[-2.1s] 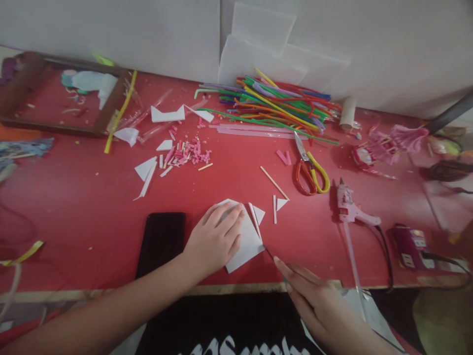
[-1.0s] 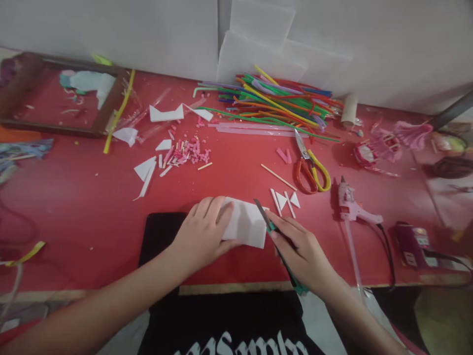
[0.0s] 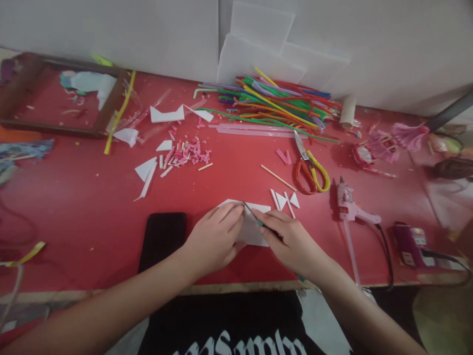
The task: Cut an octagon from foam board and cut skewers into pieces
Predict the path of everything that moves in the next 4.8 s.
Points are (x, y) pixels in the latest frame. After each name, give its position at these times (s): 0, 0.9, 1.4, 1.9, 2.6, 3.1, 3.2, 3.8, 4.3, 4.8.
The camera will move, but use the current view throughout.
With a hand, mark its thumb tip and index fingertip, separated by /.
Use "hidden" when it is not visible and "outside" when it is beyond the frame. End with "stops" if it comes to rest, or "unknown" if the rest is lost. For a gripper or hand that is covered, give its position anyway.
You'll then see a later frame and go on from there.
green and black utility knife: (273, 239) (268, 238) (277, 250) (282, 257) (294, 278) (303, 264) (287, 254) (272, 241) (272, 243) (272, 245)
large white foam triangle: hidden hidden hidden hidden (261, 216) (267, 201) (266, 199) stops
left hand: (241, 238)/(247, 213) (241, 240)/(247, 213) (240, 240)/(245, 213) (243, 240)/(244, 212) (244, 240)/(244, 211) (232, 230)/(240, 210) (233, 230)/(241, 212) (237, 232)/(245, 213) stops
right hand: (265, 227)/(249, 210) (269, 238)/(245, 218) (276, 250)/(247, 226) (281, 262)/(254, 239) (296, 277)/(272, 254) (295, 247)/(278, 225) (281, 238)/(267, 218) (265, 230)/(248, 213) (263, 230)/(246, 213) (265, 234)/(249, 218)

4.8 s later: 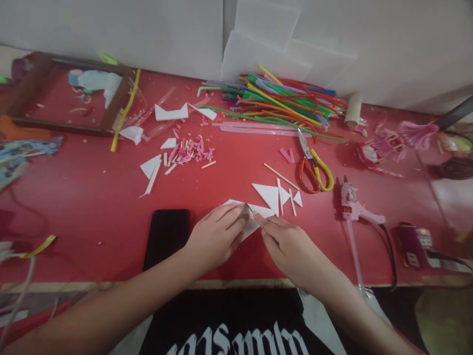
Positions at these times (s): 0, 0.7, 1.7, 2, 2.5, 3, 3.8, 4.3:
green and black utility knife: (274, 243) (289, 271) (294, 256) (278, 246) (275, 241) stops
medium white foam triangle: hidden (263, 215) (289, 215) stops
left hand: (240, 230)/(250, 216) (245, 232)/(252, 219) (235, 232)/(239, 213) (249, 240)/(250, 221) (245, 237)/(248, 216) (244, 236)/(248, 217) stops
right hand: (268, 231)/(251, 216) (283, 261)/(265, 237) (287, 246)/(274, 224) (271, 235)/(257, 217) (267, 234)/(252, 217) stops

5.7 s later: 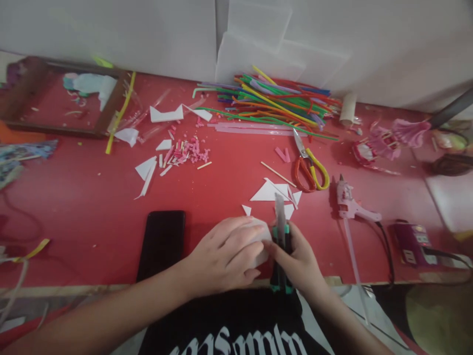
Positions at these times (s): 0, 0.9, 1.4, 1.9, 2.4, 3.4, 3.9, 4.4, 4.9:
white foam board octagon: (253, 241) (320, 171) (302, 178) (259, 184) (236, 187) (237, 174) (226, 183) (224, 202) (230, 221)
green and black utility knife: (282, 247) (327, 192) (315, 194) (286, 198) (284, 201) (265, 187) (263, 191) (263, 193) (271, 221)
large white foam triangle: (266, 192) (243, 186) (191, 152) (180, 145) stops
medium white foam triangle: (288, 210) hidden hidden (197, 152) stops
tiny white foam triangle: (247, 210) (220, 201) (195, 187) (170, 174) stops
small white foam triangle: (282, 188) (263, 184) (209, 148) (198, 134) stops
long thin white foam strip: (276, 188) (252, 179) (221, 157) (193, 137) stops
left hand: (259, 272)/(258, 247) (271, 224)/(282, 204) (218, 180)/(233, 171) (230, 167)/(230, 154) (232, 178)/(229, 167) (235, 199)/(211, 149) (217, 180)/(218, 156) (223, 201)/(231, 179) (238, 235)/(247, 220)
right hand: (268, 237)/(274, 230) (328, 178)/(331, 178) (312, 181)/(317, 178) (276, 189)/(281, 183) (274, 188)/(274, 183) (254, 174)/(260, 170) (265, 172)/(256, 171) (264, 178)/(256, 169) (266, 220)/(252, 199)

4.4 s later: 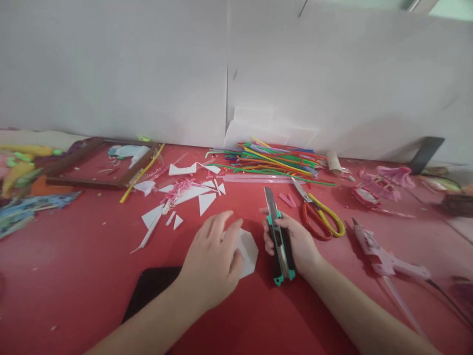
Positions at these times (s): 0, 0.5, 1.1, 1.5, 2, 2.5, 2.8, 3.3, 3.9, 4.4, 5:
white foam board octagon: (236, 252) (243, 281) (242, 269) (242, 270) (242, 271) (242, 271) (242, 271) (246, 290) stops
green and black utility knife: (279, 240) (297, 280) (289, 284) (290, 284) (296, 293) (307, 312) (314, 322) (307, 307) (298, 299) stops
left hand: (235, 251)/(243, 225) (256, 306)/(265, 280) (250, 294)/(257, 281) (250, 297)/(262, 269) (251, 296)/(263, 271) (252, 298)/(264, 269) (253, 295)/(265, 268) (257, 318)/(258, 271) (258, 301)/(258, 271) stops
right hand: (278, 220)/(268, 213) (289, 280)/(268, 249) (283, 279)/(259, 248) (286, 282)/(258, 248) (296, 304)/(266, 268) (310, 332)/(275, 305) (309, 323)/(277, 281) (301, 297)/(274, 264) (293, 293)/(266, 264) (294, 295)/(264, 265) (296, 296)/(264, 265)

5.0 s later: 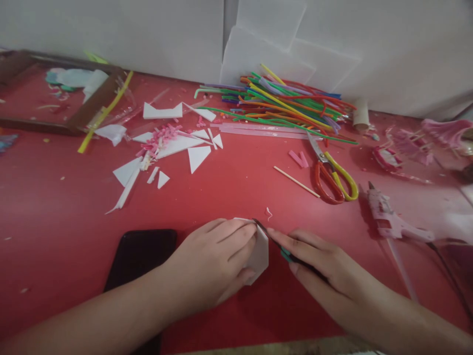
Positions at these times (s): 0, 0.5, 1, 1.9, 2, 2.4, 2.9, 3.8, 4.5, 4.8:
white foam board octagon: (243, 251) (243, 251) (243, 251) (243, 251) (244, 251) (243, 252) (242, 251) (242, 242) (231, 234) (222, 214)
green and black utility knife: (300, 265) (299, 267) (301, 270) (303, 273) (305, 275) (321, 294) (327, 278) (308, 238) (296, 212) (276, 227)
left hand: (253, 264)/(258, 236) (256, 280)/(259, 237) (252, 278)/(260, 238) (255, 279)/(259, 237) (256, 279)/(259, 236) (253, 275)/(261, 234) (254, 278)/(258, 236) (239, 245)/(244, 220) (242, 225)/(232, 199) (229, 200)/(212, 179)
right hand: (296, 260)/(264, 229) (297, 265)/(264, 230) (295, 264)/(264, 229) (308, 292)/(263, 288) (313, 299)/(269, 294) (335, 325)/(281, 305) (313, 275)/(291, 236) (286, 225)/(279, 210) (281, 189)/(283, 185) (254, 220)/(261, 200)

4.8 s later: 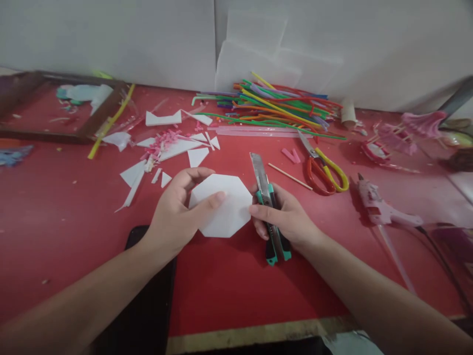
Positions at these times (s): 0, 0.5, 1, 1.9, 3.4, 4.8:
white foam board octagon: (221, 205) (249, 181) (244, 176) (246, 178) (248, 189) (262, 172)
green and black utility knife: (270, 214) (292, 197) (296, 199) (285, 208) (298, 199) (303, 195)
left hand: (226, 192)/(211, 176) (229, 199)/(220, 171) (229, 198)/(220, 181) (235, 206)/(215, 165) (226, 194)/(223, 171) (222, 192)/(215, 166)
right hand: (249, 208)/(256, 193) (274, 186)/(283, 177) (277, 186)/(285, 178) (259, 202)/(277, 193) (278, 189)/(286, 180) (283, 182)/(296, 176)

